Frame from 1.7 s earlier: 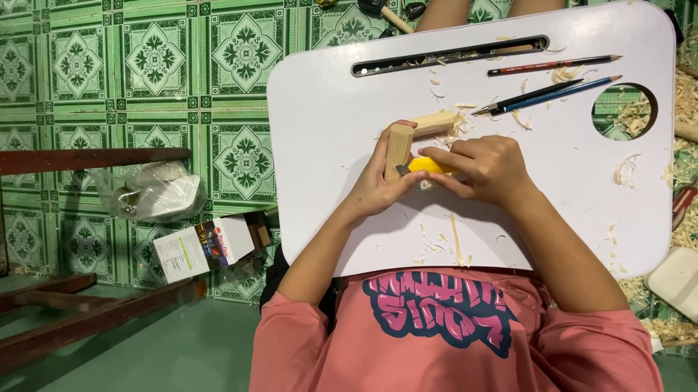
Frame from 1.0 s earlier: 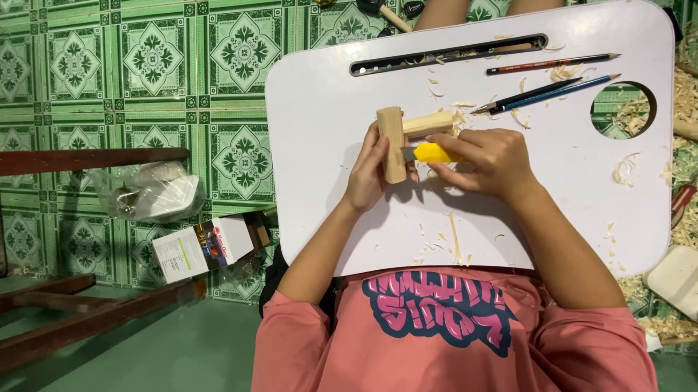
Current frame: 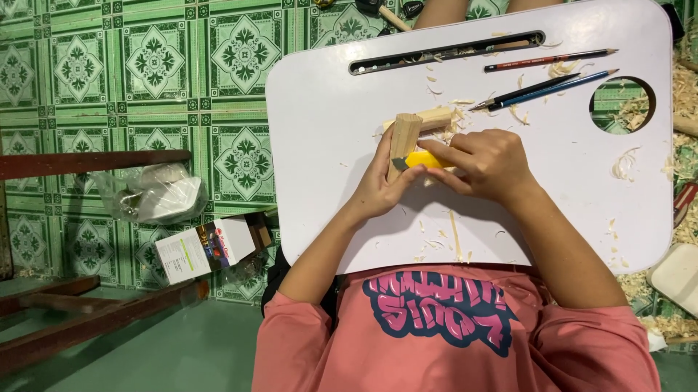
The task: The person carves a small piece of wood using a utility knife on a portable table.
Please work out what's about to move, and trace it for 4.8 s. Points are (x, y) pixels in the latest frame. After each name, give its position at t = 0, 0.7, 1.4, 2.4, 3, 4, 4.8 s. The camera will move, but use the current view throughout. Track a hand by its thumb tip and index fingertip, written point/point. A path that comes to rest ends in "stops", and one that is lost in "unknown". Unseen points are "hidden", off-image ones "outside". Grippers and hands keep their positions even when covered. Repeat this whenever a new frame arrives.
short carved wooden dowel: (402, 146) (397, 145) (397, 147) (389, 150) (394, 156) (397, 148) (393, 148)
left hand: (418, 169)/(399, 119) (418, 164)/(402, 115) (417, 159)/(400, 111) (419, 162)/(390, 113) (418, 159)/(407, 134) (417, 171)/(403, 115) (415, 160)/(400, 121)

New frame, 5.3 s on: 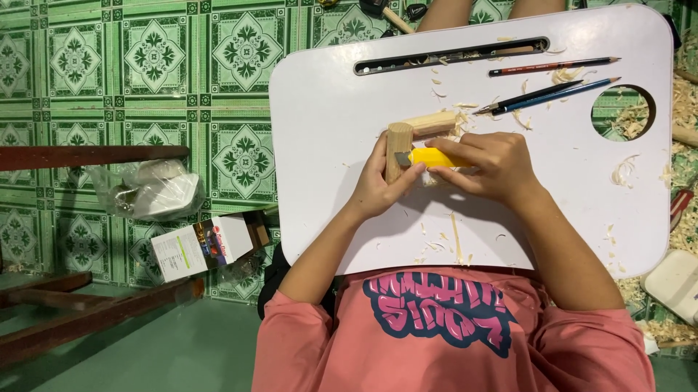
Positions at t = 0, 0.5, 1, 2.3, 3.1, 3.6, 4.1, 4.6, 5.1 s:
short carved wooden dowel: (399, 152) (399, 154) (396, 151) (400, 156) (394, 158) (401, 153) (453, 123) (450, 127) (448, 127)
yellow utility knife: (436, 158) (437, 157) (435, 155) (442, 156) (439, 148) (430, 152) (480, 126) (475, 133) (472, 134)
left hand: (419, 164)/(413, 126) (421, 166)/(413, 136) (418, 162)/(409, 132) (421, 165)/(418, 150) (423, 154)/(412, 147) (401, 149)/(378, 106) (386, 133)/(385, 90) (368, 121)/(396, 120) (335, 119)/(399, 96)
right hand: (435, 164)/(436, 146) (436, 162)/(437, 144) (432, 161)/(435, 142) (440, 160)/(445, 143) (437, 157)/(439, 133) (407, 181)/(424, 137) (447, 141)/(460, 122) (443, 142)/(455, 123) (442, 145)/(453, 123)

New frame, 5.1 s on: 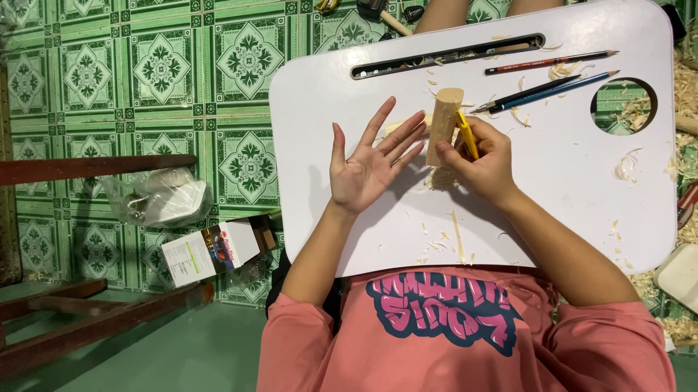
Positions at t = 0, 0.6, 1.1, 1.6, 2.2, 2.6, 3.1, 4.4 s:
short carved wooden dowel: (444, 127) (446, 125) (449, 124) (443, 127) (441, 143) stops
yellow utility knife: (467, 133) (470, 130) (473, 128) (458, 124) (413, 197) stops
left hand: (332, 123)/(394, 98) (394, 150)/(395, 104) (390, 145)/(391, 104) (374, 142)/(383, 99) (324, 128)/(388, 99) stops
right hand: (438, 145)/(448, 123) (442, 141)/(452, 121) (444, 141)/(453, 124) (446, 138)/(463, 116) (424, 170)/(390, 165) (413, 182)/(383, 166) stops

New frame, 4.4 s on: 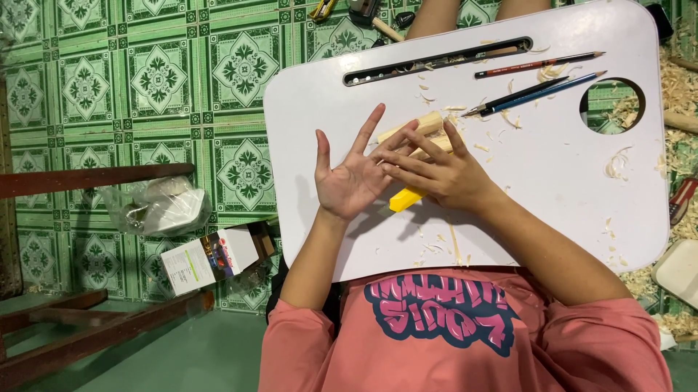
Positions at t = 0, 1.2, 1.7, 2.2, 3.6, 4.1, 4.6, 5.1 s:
short carved wooden dowel: (433, 147) (433, 147) (433, 147) (433, 147) (423, 133) (392, 148) stops
yellow utility knife: (408, 197) (410, 190) (491, 155) (471, 157) (467, 124) (453, 130) (424, 155) (422, 156)
right hand: (408, 181)/(381, 166) (404, 177)/(385, 157) (469, 138)/(455, 116) (446, 142)/(477, 156) (429, 151)/(431, 135) (438, 136)/(421, 139) (421, 167)/(420, 144) (422, 163)/(422, 140)

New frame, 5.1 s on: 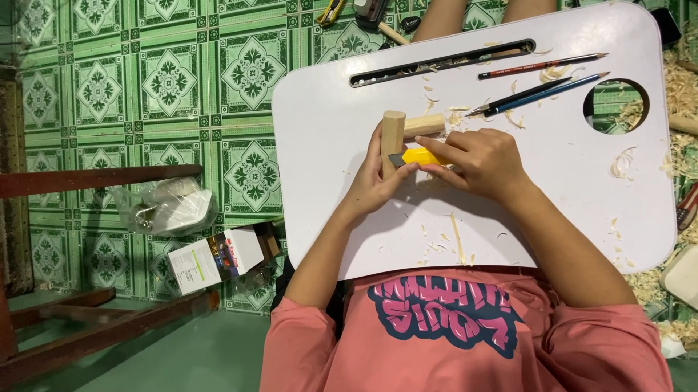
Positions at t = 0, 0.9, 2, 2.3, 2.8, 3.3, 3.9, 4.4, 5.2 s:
short carved wooden dowel: (393, 145) (393, 150) (390, 155) stops
yellow utility knife: (425, 157) (428, 156) (430, 157) (427, 153) (430, 161) (430, 156) (429, 157) (447, 141) (437, 152)
left hand: (414, 166)/(387, 118) (416, 163)/(395, 126) (415, 164)/(394, 128) (412, 162)/(389, 133) (417, 165)/(400, 126) (416, 163)/(400, 131) (417, 160)/(399, 133) (384, 149)/(392, 119) (384, 149)/(399, 118)
right hand: (425, 164)/(425, 142) (428, 163)/(429, 141) (428, 163)/(429, 141) (424, 162)/(425, 140) (429, 164)/(431, 146) (426, 162)/(427, 141) (425, 162)/(432, 145) (436, 149)/(445, 129) (434, 158)/(432, 134)

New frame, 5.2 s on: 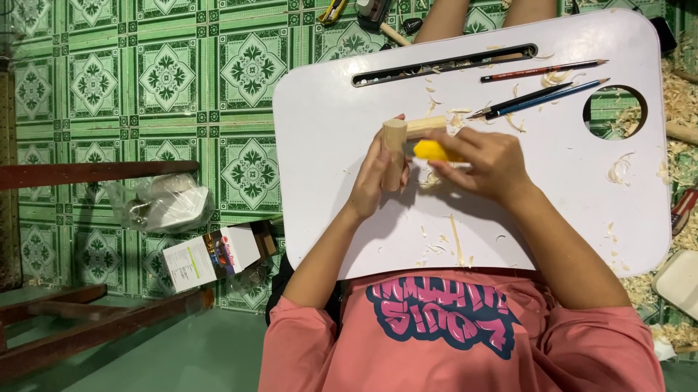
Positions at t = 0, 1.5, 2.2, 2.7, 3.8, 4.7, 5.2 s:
yellow utility knife: (437, 151) (432, 165) (431, 160) (429, 165) (430, 156) (430, 167) (431, 164)
left hand: (384, 148)/(399, 118) (420, 177)/(405, 122) (413, 169)/(398, 128) (416, 168)/(399, 119) (418, 163)/(403, 127) (421, 178)/(406, 130) (418, 175)/(400, 128)
right hand: (433, 158)/(432, 134) (433, 171)/(435, 154) (429, 165)/(431, 147) (428, 171)/(432, 154) (426, 162)/(429, 145) (431, 172)/(429, 154) (430, 171)/(429, 151)

